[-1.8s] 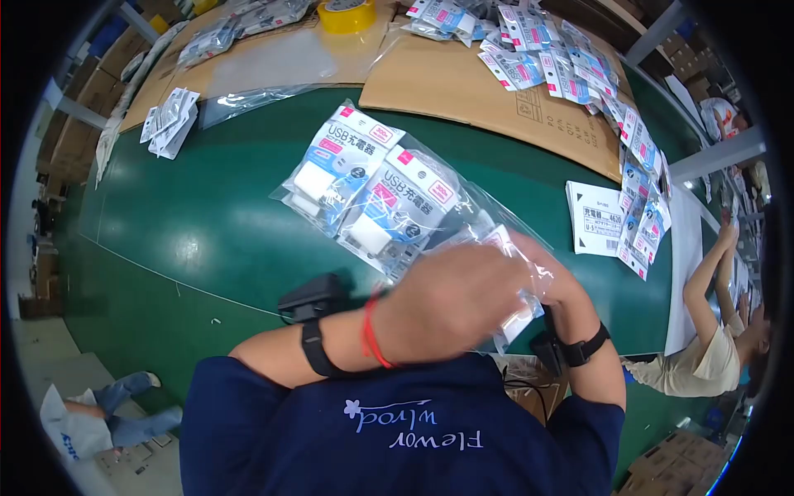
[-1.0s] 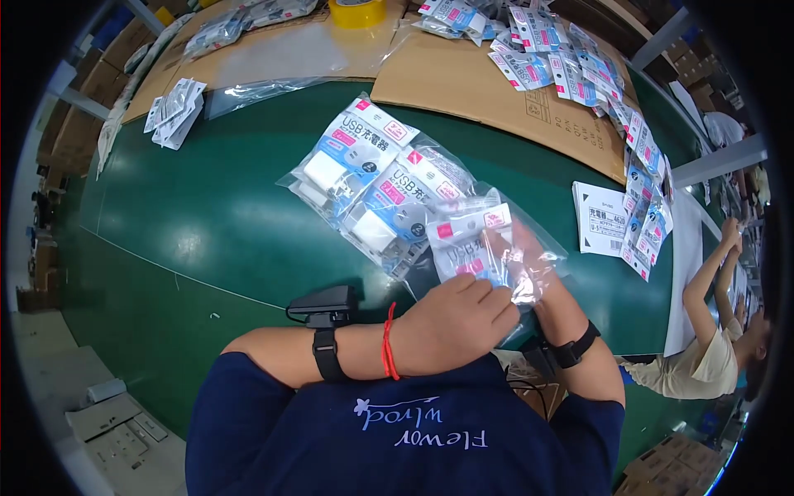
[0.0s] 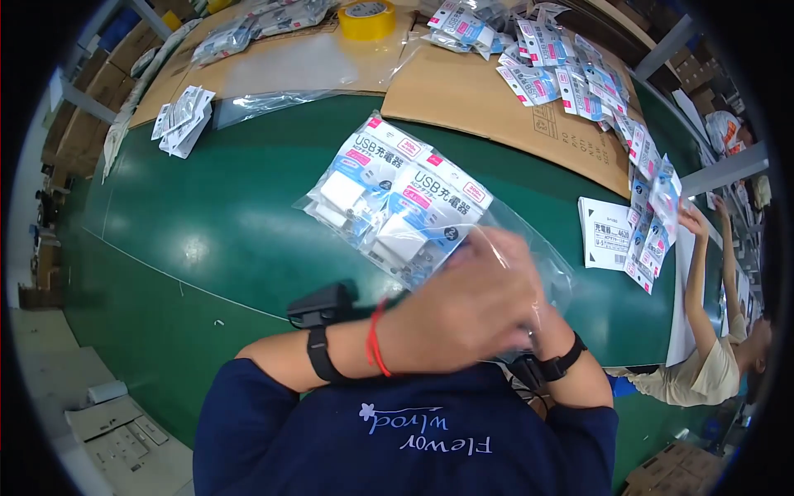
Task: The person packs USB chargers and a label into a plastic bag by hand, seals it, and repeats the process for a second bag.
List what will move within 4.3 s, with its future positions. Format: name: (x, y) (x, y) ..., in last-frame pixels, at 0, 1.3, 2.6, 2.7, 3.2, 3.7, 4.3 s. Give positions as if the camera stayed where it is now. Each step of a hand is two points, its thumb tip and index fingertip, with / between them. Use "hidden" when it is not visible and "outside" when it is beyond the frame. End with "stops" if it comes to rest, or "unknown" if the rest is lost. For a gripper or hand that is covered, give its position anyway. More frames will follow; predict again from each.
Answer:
clear plastic bag: (434, 223) (461, 239) (451, 238) (451, 233) (428, 231) (425, 219) (432, 214)
stack of packaged USB chargers: (428, 217) (428, 217) (403, 209) (403, 209) (390, 238) (397, 238) (401, 228)
white printed paper label: (607, 234) (612, 221) (565, 312) (536, 296) (429, 206) (401, 179) (399, 167)
left hand: (512, 335)/(528, 289) (457, 239)/(462, 173) (359, 156)/(371, 136) (354, 153)/(366, 133) (318, 170)/(325, 152) (317, 134)/(333, 132) (364, 143)/(357, 113)
right hand: (469, 239)/(456, 245) (616, 241)/(616, 230) (601, 323)/(602, 330) (578, 311)/(579, 317) (487, 238)/(477, 240) (455, 225)/(447, 222) (453, 211)/(448, 208)

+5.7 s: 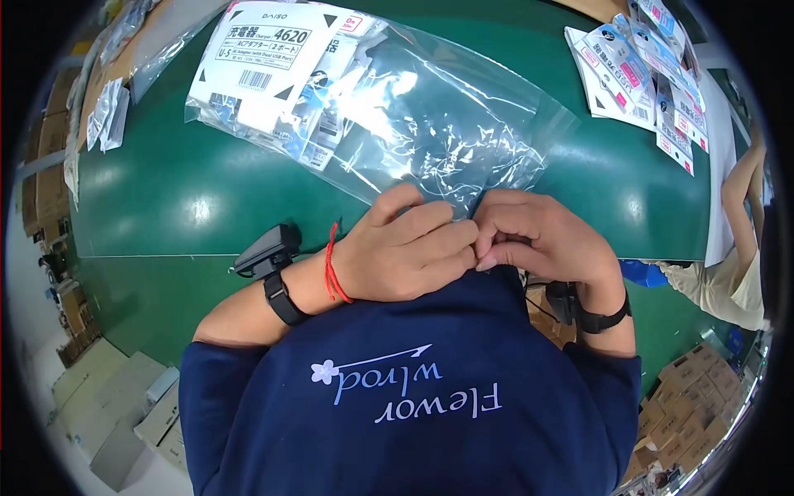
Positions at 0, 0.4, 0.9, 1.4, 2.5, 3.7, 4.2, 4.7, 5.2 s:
clear plastic bag: (372, 112) (387, 118) (381, 120) (365, 113) (298, 102) (287, 69) (296, 62) (277, 70) (277, 77)
stack of packaged USB chargers: (310, 105) (324, 91) (325, 90) (319, 96) (282, 97) (294, 98) (309, 91) (286, 101) (290, 117)
white printed paper label: (263, 56) (267, 58) (264, 49) (256, 57) (263, 70) (285, 51) (299, 43) (271, 57) (276, 64)
thin adhesive backing strip: (527, 186) (708, 194) (528, 264) hidden hidden hidden hidden hidden hidden
left hand: (461, 254)/(451, 254) (451, 262)/(444, 260) (440, 279)/(446, 263) (351, 197)/(352, 187) (309, 189)/(311, 153) (203, 56)/(209, 64) (207, 62)/(220, 58) (194, 54)/(224, 53) (219, 62)/(239, 52)
right hand: (488, 259)/(490, 250) (732, 237)/(728, 223) (556, 261)/(554, 256) (709, 154)/(708, 127) (367, 137)/(341, 126) outside outside (261, 32)/(248, 13) outside

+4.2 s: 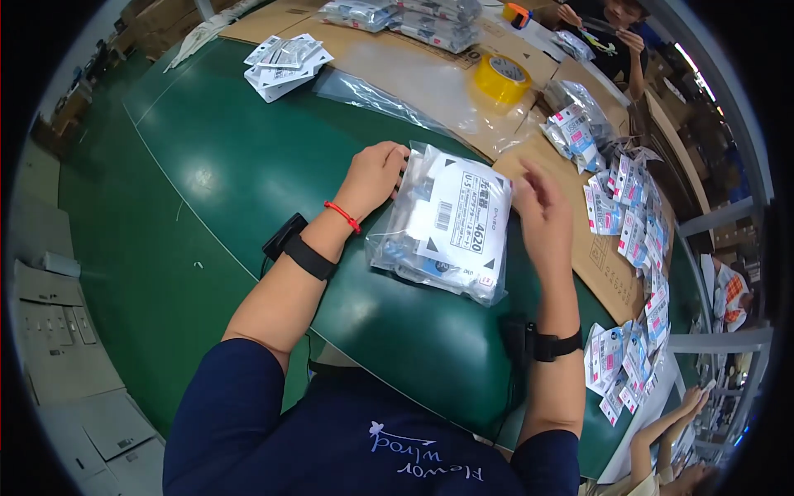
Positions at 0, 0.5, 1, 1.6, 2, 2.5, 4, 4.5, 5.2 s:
clear plastic bag: (444, 223) (434, 220) (432, 229) (518, 39) (524, 50) stops
stack of packaged USB chargers: (437, 254) (427, 253) (425, 270) hidden hidden hidden hidden hidden hidden
white printed paper label: (462, 217) (446, 213) (449, 227) hidden hidden hidden hidden hidden hidden
clear plastic bag: hidden hidden (426, 93) (426, 93) (426, 93) (432, 100) (436, 243) (442, 256) (453, 250)
left hand: (402, 153)/(406, 157) (406, 140)/(412, 159) (431, 189)/(432, 182) (501, 12)/(498, 23) (464, 12)/(448, 8) (442, 77)/(431, 76) (458, 272)/(480, 232) (461, 278)/(484, 240) (495, 315)/(524, 284)
right hand: (514, 187)/(516, 175) (464, 197)/(468, 170) (534, 226)/(540, 207) (497, 241)/(497, 217) (500, 246)/(500, 219) (503, 245)/(500, 220) (551, 320)/(562, 291) (540, 327)/(534, 328) (595, 373)/(624, 351)

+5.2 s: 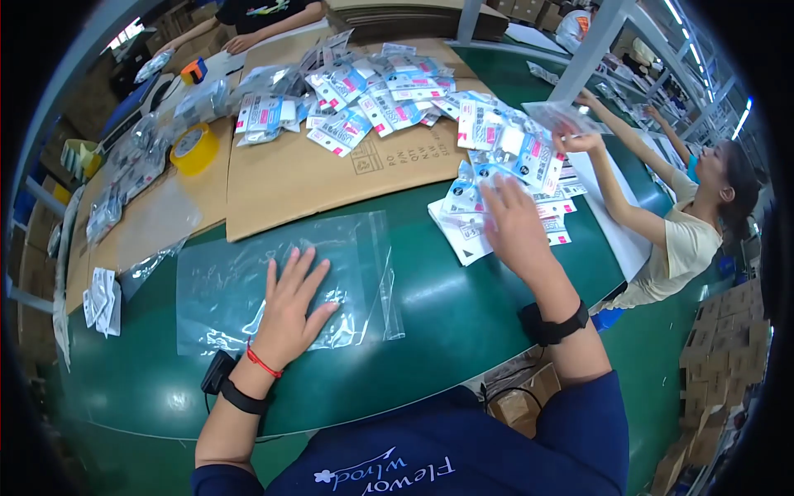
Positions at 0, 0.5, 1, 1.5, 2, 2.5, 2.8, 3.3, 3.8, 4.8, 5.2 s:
loose bunch of packaged USB chargers: (509, 143) (494, 128) (334, 150) (307, 165) stops
stack of packaged USB chargers: hidden hidden hidden (451, 133) (460, 129) (347, 200) (288, 272) (240, 255) (285, 231) (281, 294) (274, 297)
left hand: (332, 307)/(322, 265) (347, 310)/(338, 267) unknown
right hand: (488, 230)/(484, 187) (493, 148)/(519, 117) (337, 126)/(354, 95) (445, 115)/(461, 110) (466, 125)/(471, 105) (366, 204)/(365, 183) (332, 199)/(304, 193) (317, 164)/(319, 157) (309, 198)/(313, 179) (507, 229)/(503, 218) (484, 224)/(487, 224)

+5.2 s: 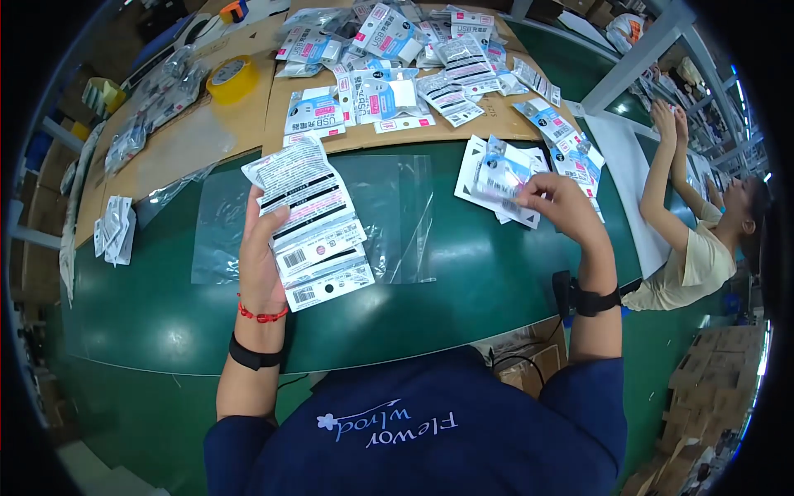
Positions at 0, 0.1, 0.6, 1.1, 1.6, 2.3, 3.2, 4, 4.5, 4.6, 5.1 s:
clear plastic bag: (313, 223) (313, 223) (313, 223) (313, 223) (309, 222) (316, 234) (320, 250) (343, 270) stops
stack of packaged USB chargers: (310, 223) (313, 222) (368, 194) (361, 216) (487, 166) (425, 255) (313, 251) (252, 246) stops
stack of packaged USB chargers: hidden hidden hidden hidden hidden hidden (552, 125) (552, 125) (552, 125) (552, 125) (516, 133)
left hand: (286, 210)/(281, 170) (290, 211)/(285, 170) (347, 192)/(332, 146) (328, 183)/(330, 151) (385, 207)/(374, 202) (387, 234)/(383, 229) (447, 338)/(451, 325) (323, 259)/(293, 212) (383, 309)/(386, 256) (407, 313)/(417, 261) (437, 266)/(433, 188)
right hand: (528, 190)/(530, 191) (530, 189)/(531, 190) (438, 188)/(427, 200) (431, 192)/(427, 157) (507, 157)/(496, 143) (417, 243)/(402, 227) (340, 234)/(338, 213) (372, 269)/(362, 250) (551, 179)/(557, 160) (569, 150)/(573, 129) (536, 97)/(530, 86)

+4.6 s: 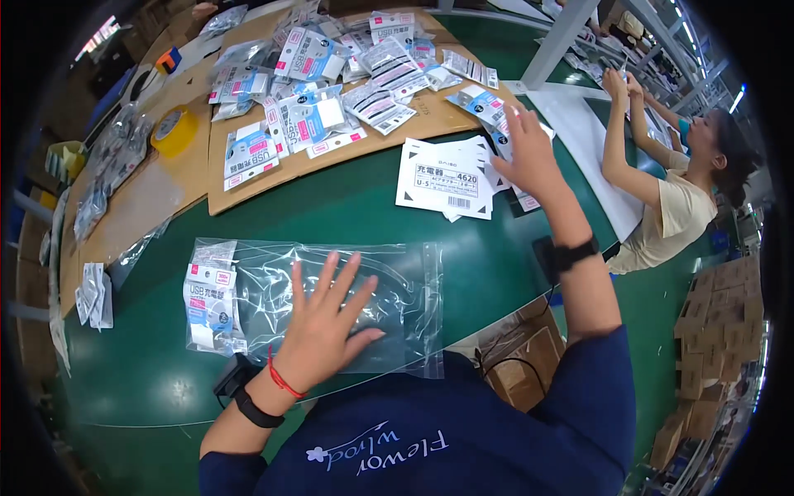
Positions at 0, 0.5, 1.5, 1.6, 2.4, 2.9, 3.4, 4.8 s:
clear plastic bag: (315, 305) (315, 305) (315, 305) (315, 305) (315, 305) (315, 305) (292, 298) (278, 303)
stack of packaged USB chargers: (213, 298) (213, 298) (213, 298) (213, 298) (213, 298) (213, 298) (213, 298) (202, 312)
stack of packaged USB chargers: (490, 109) (443, 128) (274, 246) (294, 249) (330, 241) (345, 255) (455, 278) (268, 288)
left hand: (371, 332)/(369, 280) (383, 282)/(356, 208) (256, 261)/(273, 225) (288, 271)/(281, 231) (321, 271)/(308, 243) (322, 263)/(316, 245) (383, 310)/(372, 307) (429, 358)/(426, 340)
right hand: (507, 131)/(506, 109) (457, 85)/(449, 76) (340, 232)/(311, 181) (345, 250)/(306, 181) (334, 251)/(329, 193) (346, 236)/(345, 204) (443, 241)/(432, 224) (269, 265)/(271, 254)

